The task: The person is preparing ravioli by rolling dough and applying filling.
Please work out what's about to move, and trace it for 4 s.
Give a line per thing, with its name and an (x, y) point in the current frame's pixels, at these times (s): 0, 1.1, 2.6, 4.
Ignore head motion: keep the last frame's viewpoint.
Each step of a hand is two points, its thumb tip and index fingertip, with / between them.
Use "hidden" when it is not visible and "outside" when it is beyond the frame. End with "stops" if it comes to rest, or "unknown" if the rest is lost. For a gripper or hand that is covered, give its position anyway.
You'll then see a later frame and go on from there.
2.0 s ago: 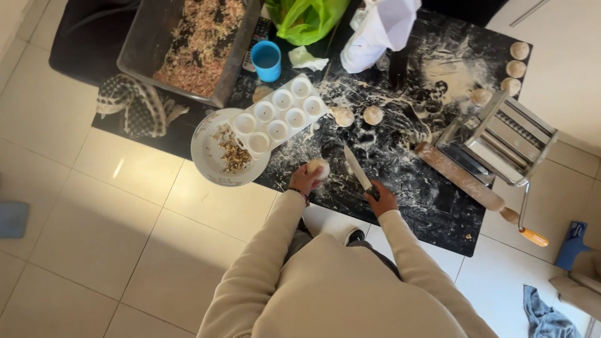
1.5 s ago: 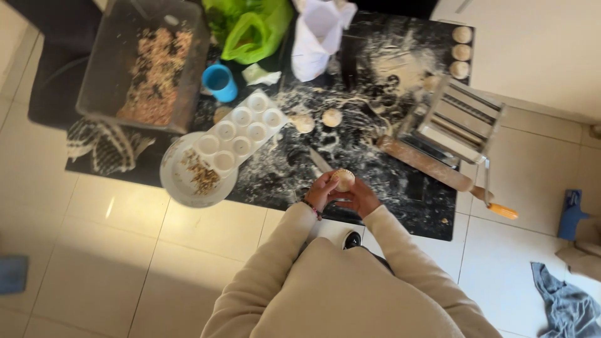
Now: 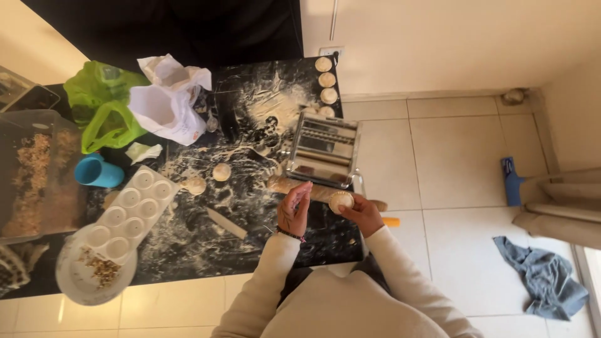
round raviolo: (341, 201) (420, 148) (312, 115) (299, 88)
left hand: (306, 194)/(308, 184) (408, 131)/(401, 121) (353, 124)/(342, 126) (435, 290)/(421, 293)
right hand: (342, 207)/(341, 197) (424, 151)/(416, 150) (306, 109)/(309, 105) (352, 223)/(347, 226)

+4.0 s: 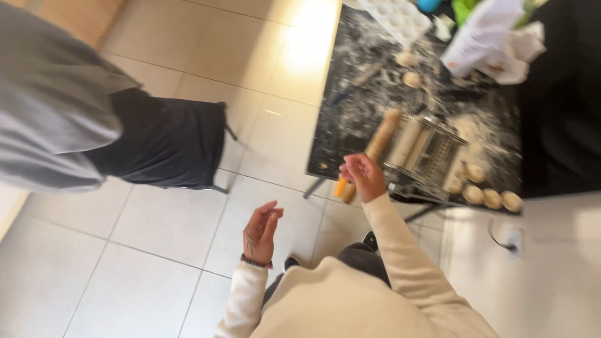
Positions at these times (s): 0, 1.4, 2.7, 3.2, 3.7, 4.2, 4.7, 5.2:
knife with dark blue handle: (355, 84) (355, 84) (400, 103) (396, 103) (395, 91) (396, 81) (396, 92) (413, 73)
round raviolo: (411, 80) (411, 80) (411, 80) (411, 80) (423, 77) (425, 58) (412, 52) (405, 57)
left hand: (275, 214)/(275, 203) (252, 69)/(258, 66) (369, 24)/(380, 24) (405, 55)/(415, 57) (410, 88)/(426, 81) (427, 49)/(422, 60) (409, 53)/(410, 61) (402, 58)/(401, 70)
right hand: (351, 162)/(347, 161) (326, 74)/(329, 78) (394, 99)/(412, 103) (390, 100)/(404, 106) (394, 88)/(406, 93) (391, 77)/(402, 81) (388, 86)/(401, 91) (412, 62)/(408, 65)

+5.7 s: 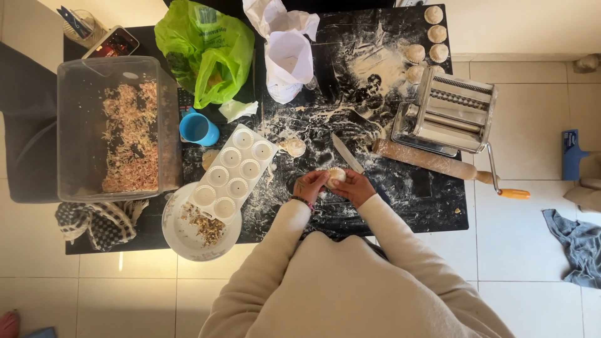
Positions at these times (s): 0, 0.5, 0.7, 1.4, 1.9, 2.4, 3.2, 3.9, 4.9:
round raviolo: (335, 177) (334, 183) (334, 184) (331, 194) (334, 187) (372, 186) (546, 250) outside (546, 51)
left hand: (327, 174)/(329, 173) (328, 176)/(329, 175) (327, 177)/(330, 176) (335, 180)/(336, 182) (322, 178)/(322, 175) (328, 180)/(331, 176) (509, 220)/(509, 218) (600, 157)/(596, 156) (519, 87)/(512, 82)
right hand: (336, 181)/(334, 171) (332, 190)/(333, 176) (334, 188)/(335, 174) (332, 195)/(336, 174) (335, 189)/(341, 174) (370, 189)/(380, 177) (534, 245)/(533, 235) outside (535, 51)/(520, 49)

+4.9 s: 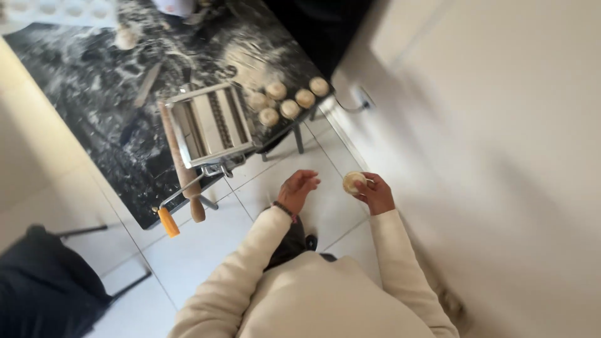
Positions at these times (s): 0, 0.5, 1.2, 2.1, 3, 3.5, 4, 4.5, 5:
knife with dark blue handle: (138, 104) (138, 104) (138, 104) (138, 104) (138, 104) (138, 104) (138, 104) (138, 104) (144, 39)
round raviolo: (354, 183) (314, 103) (310, 97) (329, 70) stops
left hand: (312, 180)/(316, 174) (289, 124)/(290, 121) (282, 92)/(281, 90) (274, 195)/(271, 188) (110, 294)/(114, 285) (33, 258)/(38, 248) (3, 172)/(13, 165) outside (18, 20)/(32, 18)
right hand: (357, 181)/(359, 174) (314, 104)/(315, 98) (312, 91)/(315, 88) (298, 134)/(294, 131) (96, 235)/(100, 222) (52, 164)/(58, 153) (137, 120)/(150, 117) (163, 92)/(176, 83) (181, 86)/(193, 77)

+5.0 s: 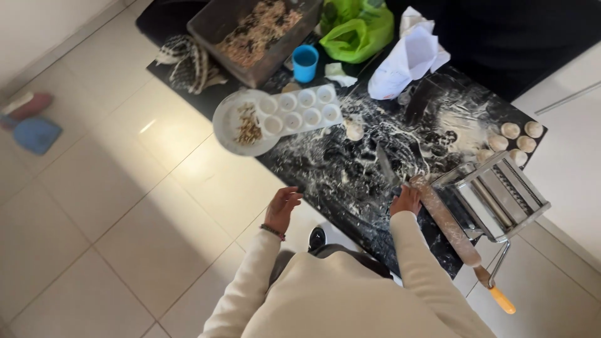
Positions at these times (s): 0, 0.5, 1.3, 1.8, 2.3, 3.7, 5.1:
knife with dark blue handle: (391, 175) (382, 170) (366, 166) (372, 163) (387, 184) stops
round raviolo: (354, 131) (354, 131) (370, 132) (355, 139) (364, 146) (378, 148) (506, 285)
left hand: (295, 197)/(296, 189) (351, 158)/(347, 142) (355, 154)/(359, 136) (357, 149)/(357, 148) (361, 165)/(363, 158) (359, 145)/(366, 145) (459, 242)/(470, 256)
right hand: (396, 195)/(405, 184) (381, 189)/(387, 176) (364, 183)/(370, 172) (372, 184)/(379, 172) (375, 169)/(376, 165) (372, 161)/(378, 158) (492, 280)/(492, 272)

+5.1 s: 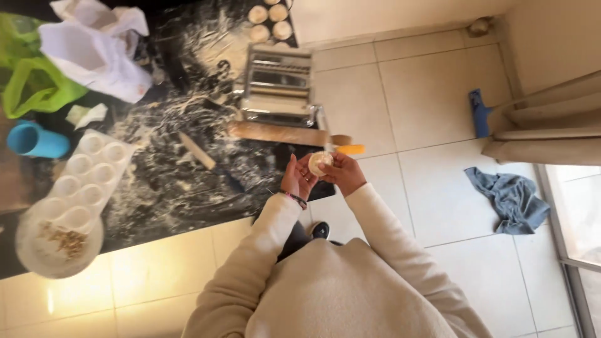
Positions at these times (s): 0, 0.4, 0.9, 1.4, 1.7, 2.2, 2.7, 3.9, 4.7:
round raviolo: (320, 163) (384, 140) (404, 84) (382, 43) (346, 34) (262, 27) (263, 51) (273, 14) (273, 14)
left hand: (292, 157)/(311, 155) (348, 133)/(378, 133) (374, 94)/(398, 88) (354, 65)/(370, 49) (328, 66)/(337, 49) (254, 74)/(253, 68) (248, 54)/(241, 63) (327, 52)/(312, 55) (359, 193)/(343, 196)
right hand: (322, 164)/(322, 156) (386, 140)/(381, 136) (404, 83)/(397, 85) (381, 41)/(371, 47) (344, 30)/(336, 39) (260, 24)/(256, 28) (259, 55)/(259, 57) (308, 29)/(300, 33) (308, 127)/(296, 126)

